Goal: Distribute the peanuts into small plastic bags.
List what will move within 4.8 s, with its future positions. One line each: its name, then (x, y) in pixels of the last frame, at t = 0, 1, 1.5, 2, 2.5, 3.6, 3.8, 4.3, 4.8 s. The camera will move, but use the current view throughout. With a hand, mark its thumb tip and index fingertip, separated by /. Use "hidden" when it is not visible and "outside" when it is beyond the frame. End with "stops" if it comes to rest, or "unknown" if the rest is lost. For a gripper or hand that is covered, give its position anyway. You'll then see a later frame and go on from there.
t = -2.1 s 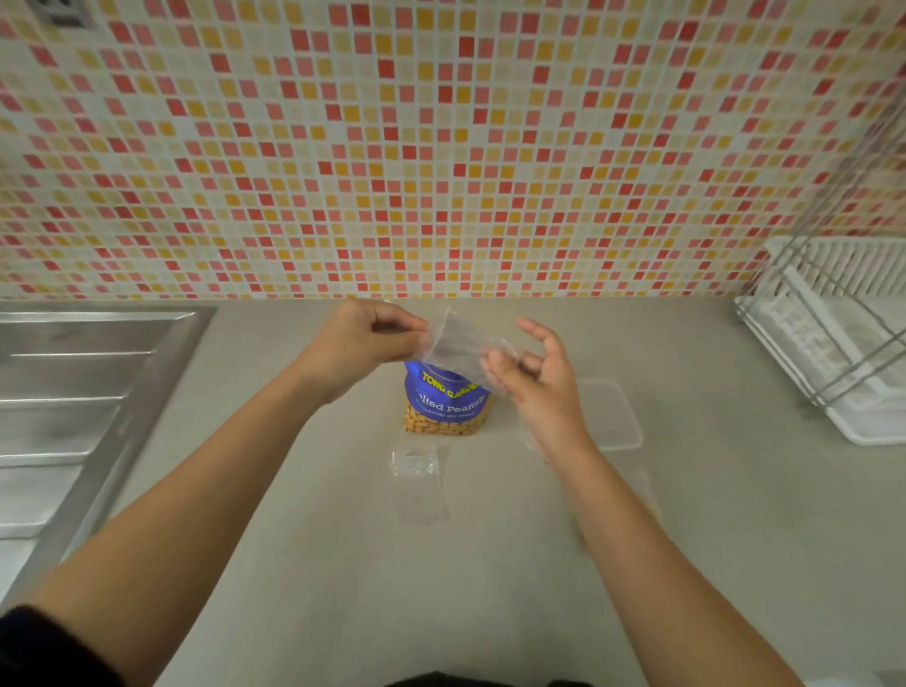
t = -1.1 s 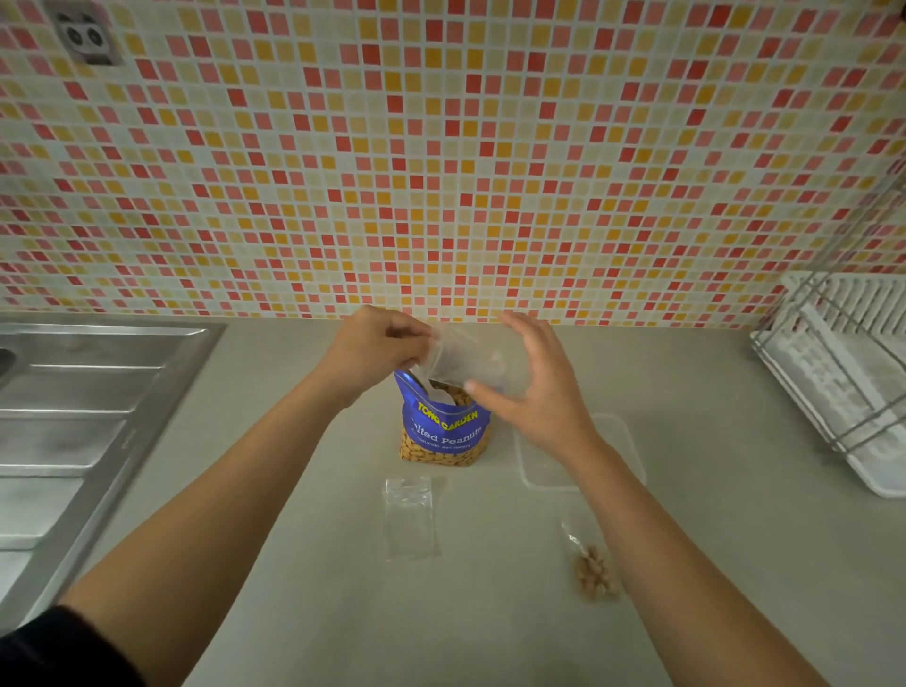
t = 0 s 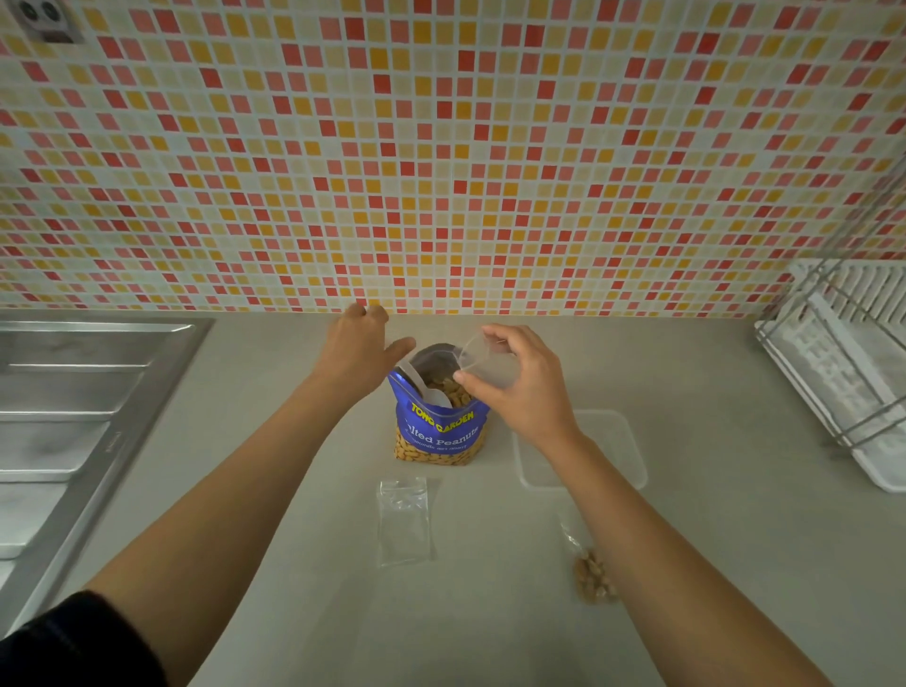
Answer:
small clear plastic bag: (490, 363) (502, 387) (505, 388) (509, 368) (469, 353) (489, 391) (492, 394) (494, 398) (500, 379)
white plastic spoon: (420, 382) (425, 370) (430, 369) (404, 360) (416, 298) (406, 368) (407, 364) (420, 372) (412, 365)
left hand: (408, 338)/(385, 323) (400, 341)/(405, 356) (397, 333)/(405, 341) (355, 331)/(366, 339) (384, 247)/(390, 262) (386, 332)/(387, 347) (396, 337)/(401, 349) (392, 350)/(403, 358) (368, 339)/(377, 344)
right hand: (457, 375)/(479, 328) (476, 391)/(495, 368) (482, 391)/(499, 368) (478, 381)/(501, 339) (433, 354)/(459, 319) (457, 373)/(477, 361) (457, 373)/(476, 363) (461, 372)/(479, 364) (475, 379)/(499, 351)

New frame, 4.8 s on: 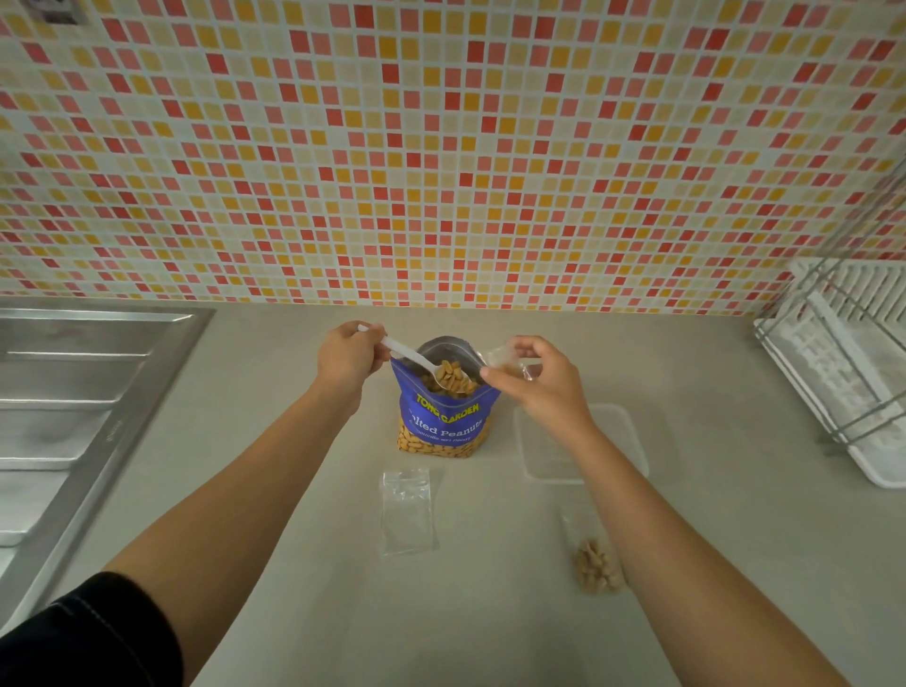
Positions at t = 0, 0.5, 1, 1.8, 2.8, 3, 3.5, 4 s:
small clear plastic bag: (505, 371) (478, 369) (465, 359) (514, 418) (539, 519) (548, 530) (555, 546) (544, 548)
white plastic spoon: (416, 357) (396, 316) (444, 305) (425, 365) stops
left hand: (373, 329)/(382, 335) (350, 288)/(351, 287) (442, 268)/(439, 284) (409, 339)/(383, 325) (532, 546)/(536, 549) (538, 541)/(542, 551) (547, 549)/(539, 541) (535, 558)/(533, 531)
right hand: (480, 371)/(504, 344) (452, 374)/(475, 338) (435, 352)/(463, 325) (504, 375)/(544, 394) (539, 542)/(542, 534) (551, 541)/(556, 546) (576, 520)/(573, 523) (565, 545)/(556, 522)

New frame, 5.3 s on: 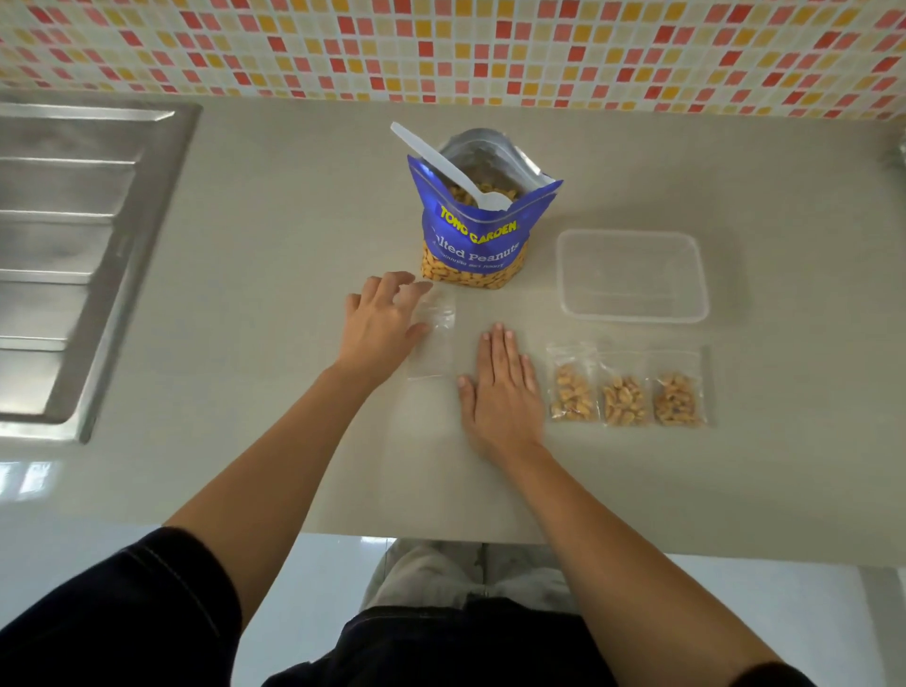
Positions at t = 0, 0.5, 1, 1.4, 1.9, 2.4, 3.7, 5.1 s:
small clear plastic bag: (432, 334) (443, 342) (488, 199) (533, 133) (533, 180) (538, 174) (557, 186) (543, 169)
white plastic spoon: (450, 169) (450, 169) (450, 169) (450, 169) hidden hidden (450, 174) (418, 143)
left hand: (421, 325)/(420, 293) (418, 313)/(414, 310) (427, 210)/(442, 193) (463, 121)/(483, 91) (468, 147)/(479, 137) (490, 149)/(491, 100) (446, 118)/(436, 150) (354, 88)/(371, 104)
right hand: (466, 375)/(490, 341) (442, 371)/(465, 339) (521, 210)/(534, 217) (576, 155)/(573, 156) (578, 189)/(578, 192) (496, 223)/(560, 99) (529, 182)/(545, 163) (506, 186)/(536, 131)

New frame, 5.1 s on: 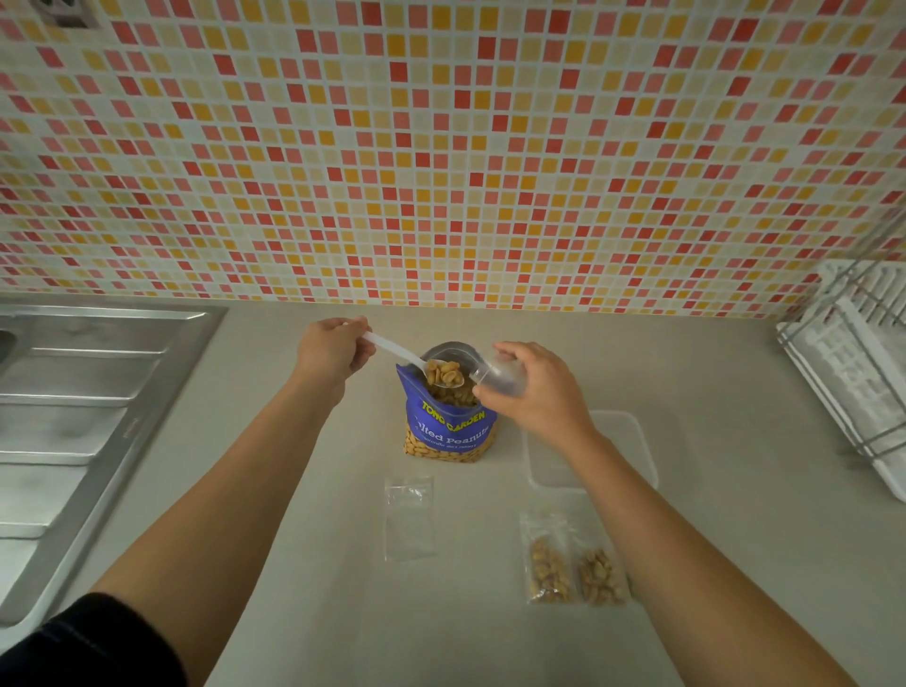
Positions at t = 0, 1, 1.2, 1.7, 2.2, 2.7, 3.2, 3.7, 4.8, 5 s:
small clear plastic bag: (501, 375) (492, 353) (517, 381) (512, 399) (522, 385) (500, 376) (481, 360) (492, 376) (513, 468) (496, 486)
white plastic spoon: (405, 354) (415, 265) (429, 333) (439, 378) (426, 369) (402, 343) (427, 306) (451, 301) (432, 383) (432, 383)
left hand: (358, 318)/(370, 329) (378, 201)/(389, 218) (412, 296)/(418, 306) (406, 342)/(415, 359) (374, 336)/(389, 350) (345, 315)/(356, 321) (397, 252)/(404, 270) (429, 225)/(427, 239) (501, 484)/(507, 478) (486, 504)/(493, 508)
right hand: (473, 389)/(494, 347) (468, 351)/(489, 324) (491, 364)/(506, 341) (488, 387)/(502, 370) (495, 383)/(513, 357) (473, 383)/(496, 346) (449, 358)/(476, 322) (459, 363)/(479, 331) (503, 429)/(521, 429) (516, 482)/(515, 472)

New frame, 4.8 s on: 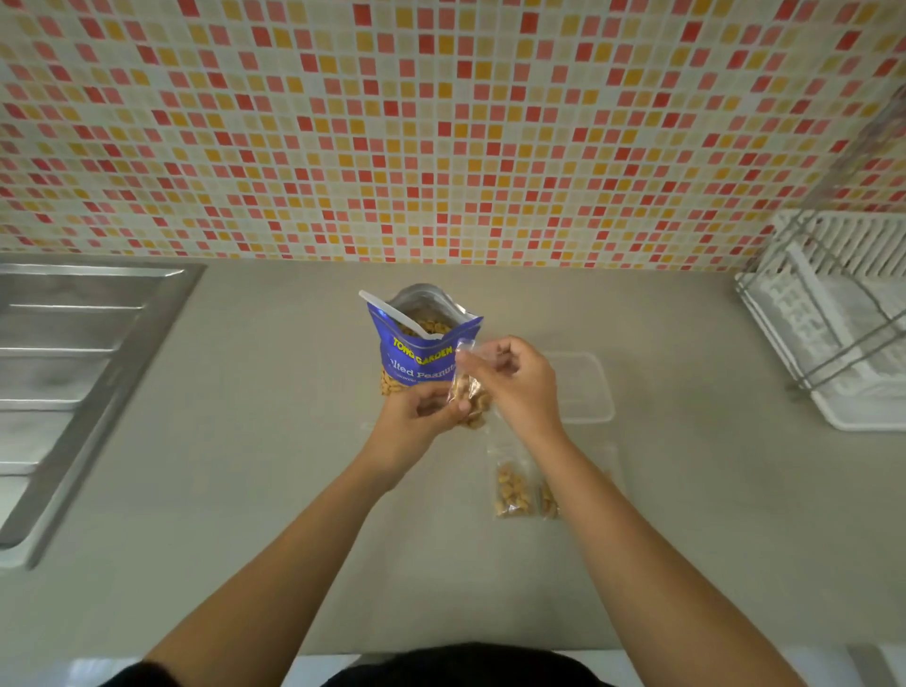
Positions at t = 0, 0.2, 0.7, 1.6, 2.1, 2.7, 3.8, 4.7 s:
small clear plastic bag: (471, 385) (459, 406) (467, 463) (465, 472) stops
small clear plastic bag: (383, 446) (383, 446) (383, 446) (383, 446) (384, 453) (399, 383) (439, 280) (459, 288)
left hand: (462, 404)/(468, 399) (451, 426)/(457, 429) (459, 472)/(446, 452) (355, 440)/(357, 420) (376, 429)/(378, 408) (353, 377)/(366, 368) (394, 263)/(403, 262) (405, 250)/(402, 247)
right hand: (464, 354)/(481, 354) (479, 407)/(479, 400) (475, 456)/(480, 452) (410, 457)/(419, 440) (383, 466)/(410, 438) (427, 385)/(428, 381) (467, 314)/(478, 258) (431, 306)/(449, 264)

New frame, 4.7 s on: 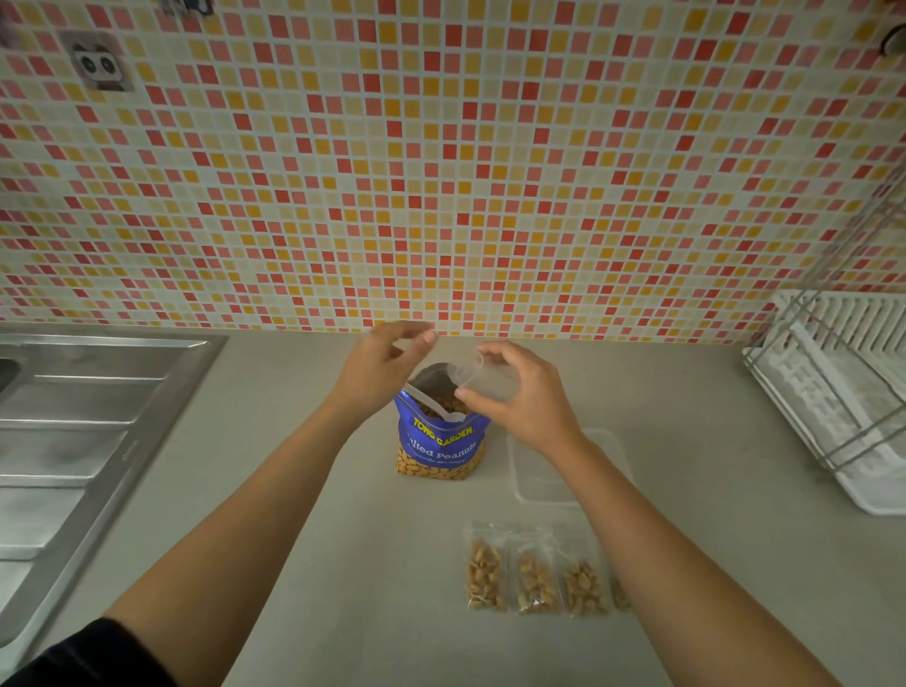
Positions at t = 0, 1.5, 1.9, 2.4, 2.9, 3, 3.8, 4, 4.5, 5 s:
small clear plastic bag: (486, 377) (489, 397) (490, 402) (493, 403) (495, 404) (500, 401) (472, 373) (467, 373) (482, 372) (494, 395)
white plastic spoon: (432, 404) hidden hidden (420, 394) (425, 398) (425, 397) (399, 330) (413, 316) (411, 366) (425, 399)
left hand: (432, 337)/(427, 332) (426, 367)/(417, 385) (433, 375)/(432, 379) (392, 364)/(399, 375) (384, 366)/(397, 379) (378, 367)/(391, 379) (352, 293)/(366, 303) (381, 260)/(389, 280) (401, 318)/(402, 331) (389, 359)/(401, 373)
right hand: (457, 392)/(474, 351) (464, 407)/(477, 376) (464, 407)/(478, 379) (472, 404)/(485, 381) (474, 399)/(487, 379) (474, 394)/(489, 375) (441, 386)/(463, 351) (433, 375)/(453, 349) (461, 371)/(481, 349) (467, 387)/(485, 368)

